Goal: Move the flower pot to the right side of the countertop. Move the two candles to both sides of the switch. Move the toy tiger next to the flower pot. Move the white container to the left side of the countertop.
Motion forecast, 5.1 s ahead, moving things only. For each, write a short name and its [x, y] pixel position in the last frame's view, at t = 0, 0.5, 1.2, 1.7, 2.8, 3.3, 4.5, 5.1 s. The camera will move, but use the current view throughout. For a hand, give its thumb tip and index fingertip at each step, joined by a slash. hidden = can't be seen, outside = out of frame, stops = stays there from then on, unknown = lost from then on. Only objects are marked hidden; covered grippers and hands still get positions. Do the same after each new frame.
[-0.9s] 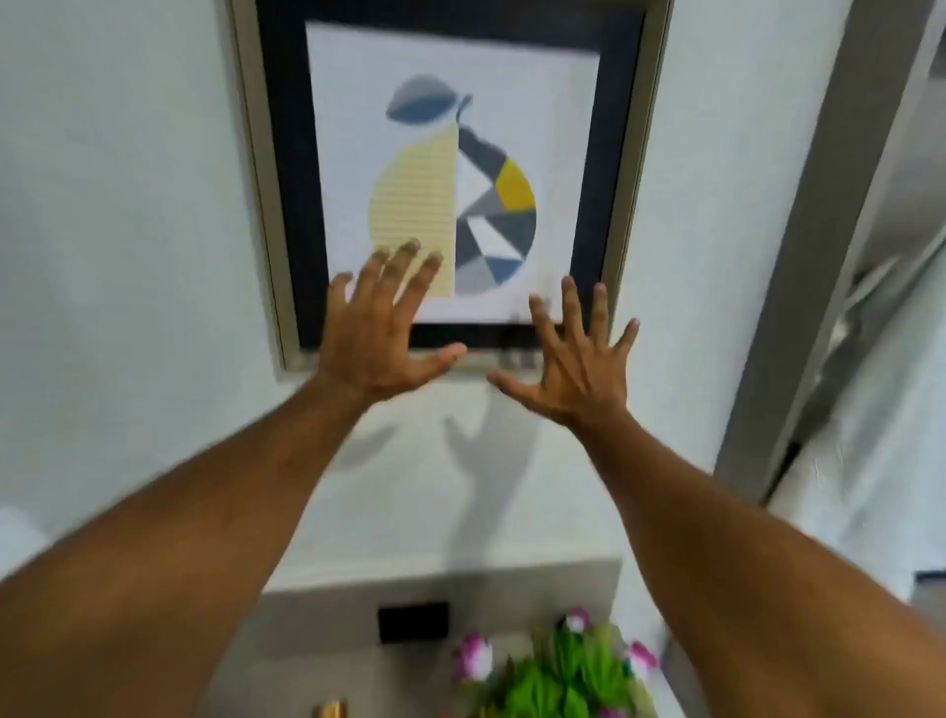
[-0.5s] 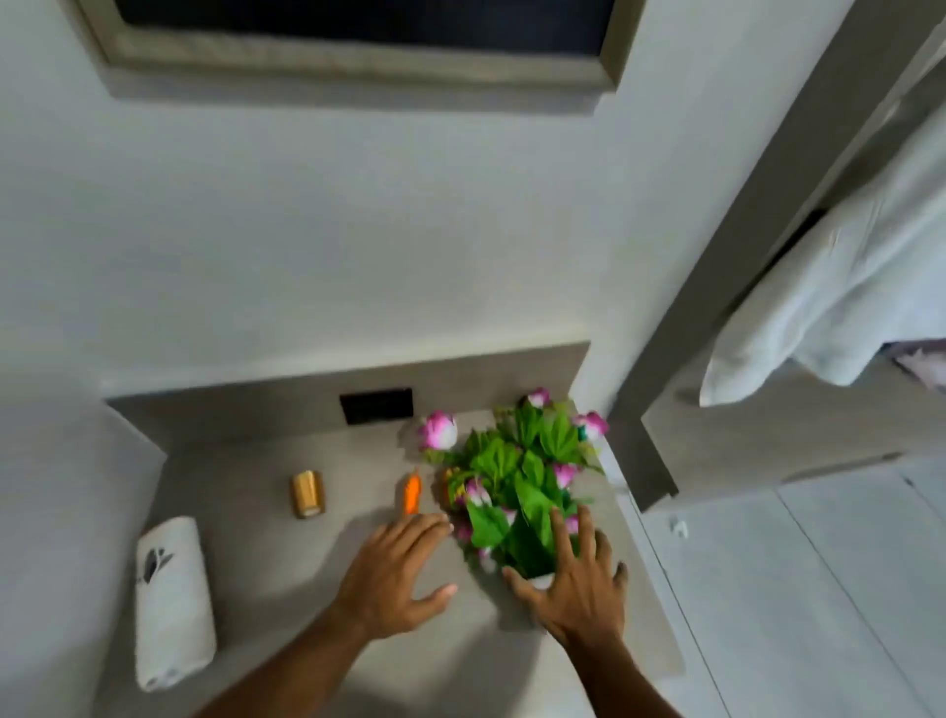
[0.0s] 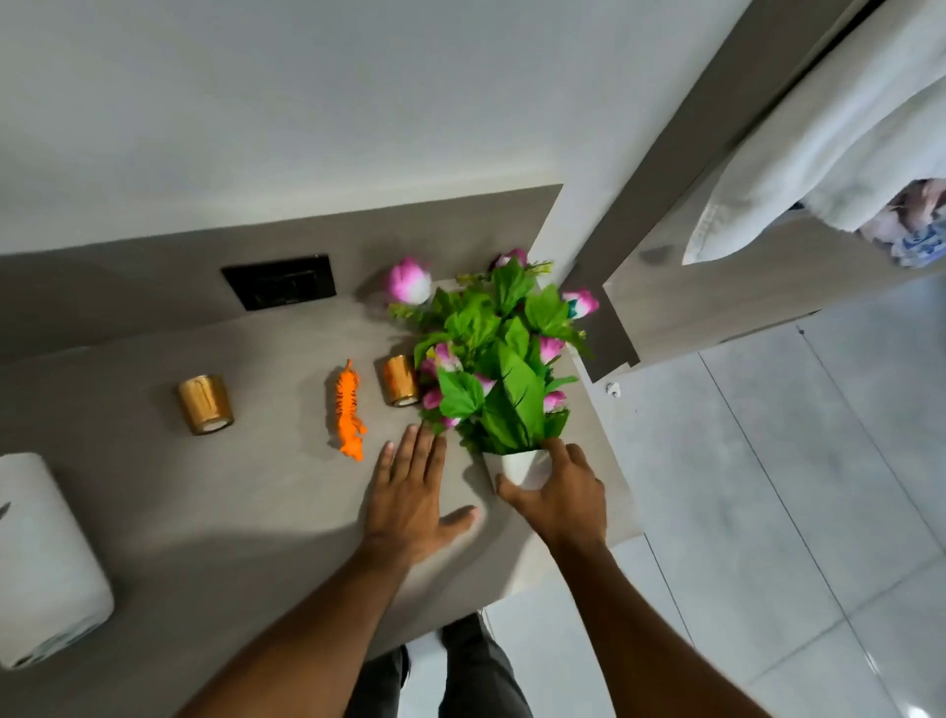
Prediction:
white pot of pink artificial flowers: [500, 373] [574, 294] [541, 247] stops
gold candle: [205, 403] [205, 403] [205, 403] [205, 403] [221, 332] stops
gold candle: [399, 379] [399, 379] [399, 379] [396, 381] [350, 314] stops
white container with leaf motif: [44, 560] [44, 560] [44, 560] [44, 560] [44, 560] hidden [66, 554] outside
left hand: [477, 508]/[434, 434] [482, 495]/[448, 430] [481, 496]/[448, 431] [347, 522]/[317, 468] [255, 334]/[198, 317] [268, 385]/[198, 369] [85, 513]/outside [37, 378]/outside
right hand: [495, 479]/[537, 451] [502, 371]/[536, 366] [497, 372]/[514, 365] [385, 384]/[408, 387] [349, 344]/[381, 318] [323, 435]/[345, 421] [170, 463]/[179, 399] [176, 466]/[188, 404]

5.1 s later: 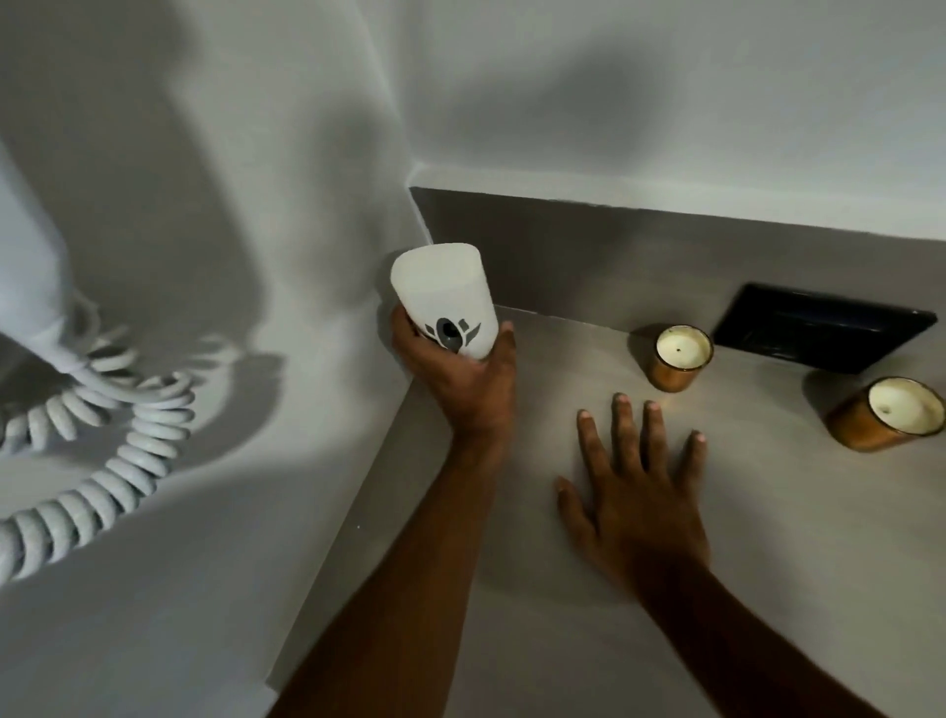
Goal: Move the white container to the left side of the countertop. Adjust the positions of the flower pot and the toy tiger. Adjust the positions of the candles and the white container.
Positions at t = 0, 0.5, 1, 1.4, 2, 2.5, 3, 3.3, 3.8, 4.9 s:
white container with leaf motif: [448, 306] [397, 308] stops
left hand: [509, 331]/[402, 295] [541, 473]/[479, 450] outside outside outside outside/[892, 508] outside/[920, 496] [932, 584]/[860, 497] [707, 367]/[638, 329] [632, 437]/[570, 392]
right hand: [557, 479]/[590, 415] [591, 505]/[607, 447] outside outside outside outside outside outside [832, 398]/[913, 399] [639, 484]/[650, 435]

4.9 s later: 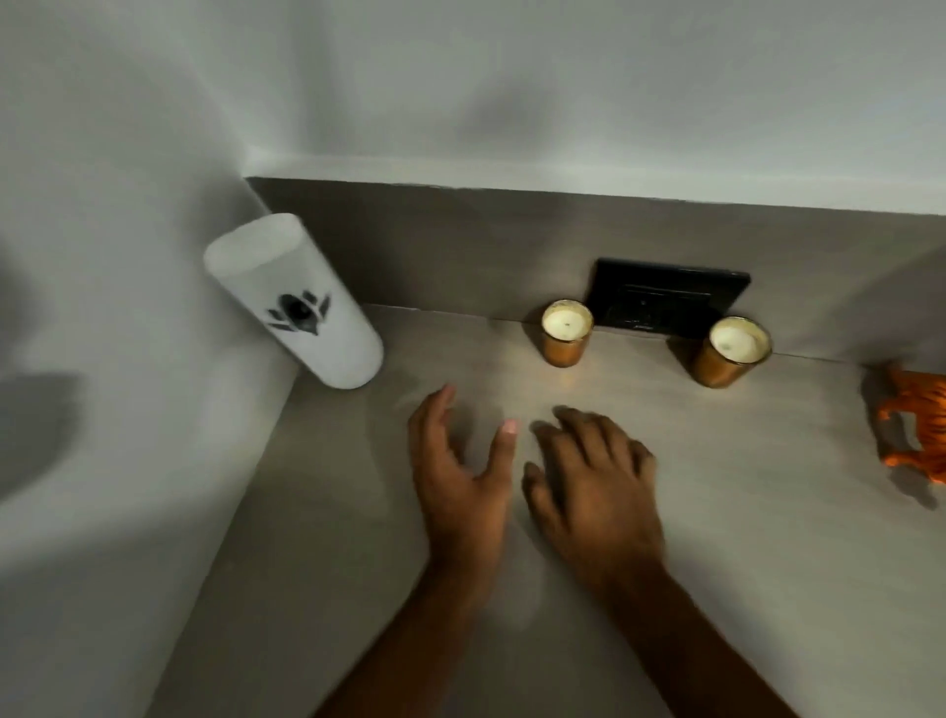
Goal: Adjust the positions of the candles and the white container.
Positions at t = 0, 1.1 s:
white container with leaf motif: [296, 303] [294, 263]
left hand: [510, 419]/[446, 381] [361, 286]/[267, 292]
right hand: [525, 465]/[535, 416] [385, 435]/[413, 368]

